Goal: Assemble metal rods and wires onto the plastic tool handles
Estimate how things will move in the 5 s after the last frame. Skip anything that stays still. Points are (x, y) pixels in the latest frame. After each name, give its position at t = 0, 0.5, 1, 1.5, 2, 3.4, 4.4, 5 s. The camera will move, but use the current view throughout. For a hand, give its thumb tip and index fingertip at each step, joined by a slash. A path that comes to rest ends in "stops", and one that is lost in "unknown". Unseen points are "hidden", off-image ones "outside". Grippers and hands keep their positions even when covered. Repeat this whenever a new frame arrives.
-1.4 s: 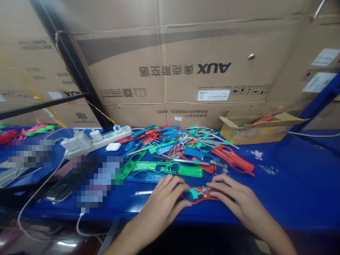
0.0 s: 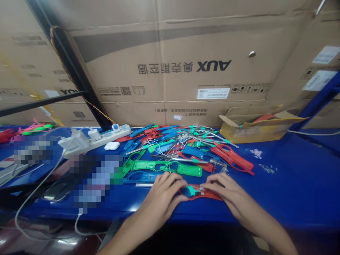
red plastic handle cover half: (232, 157) (232, 157) (232, 157) (232, 157) (232, 157) (231, 156) (200, 192) (200, 189)
left hand: (187, 197)/(190, 191) (187, 197)/(190, 190) (187, 197)/(190, 190) (188, 197)/(189, 190) (188, 198)/(186, 191) (189, 199)/(190, 184) (178, 186)/(185, 180) (173, 186)/(179, 182)
right hand: (217, 191)/(200, 189) (216, 192)/(201, 190) (216, 192)/(202, 191) (209, 199)/(202, 190) (201, 210)/(191, 189) (226, 152)/(232, 151) (202, 204)/(194, 192) (213, 197)/(208, 184)

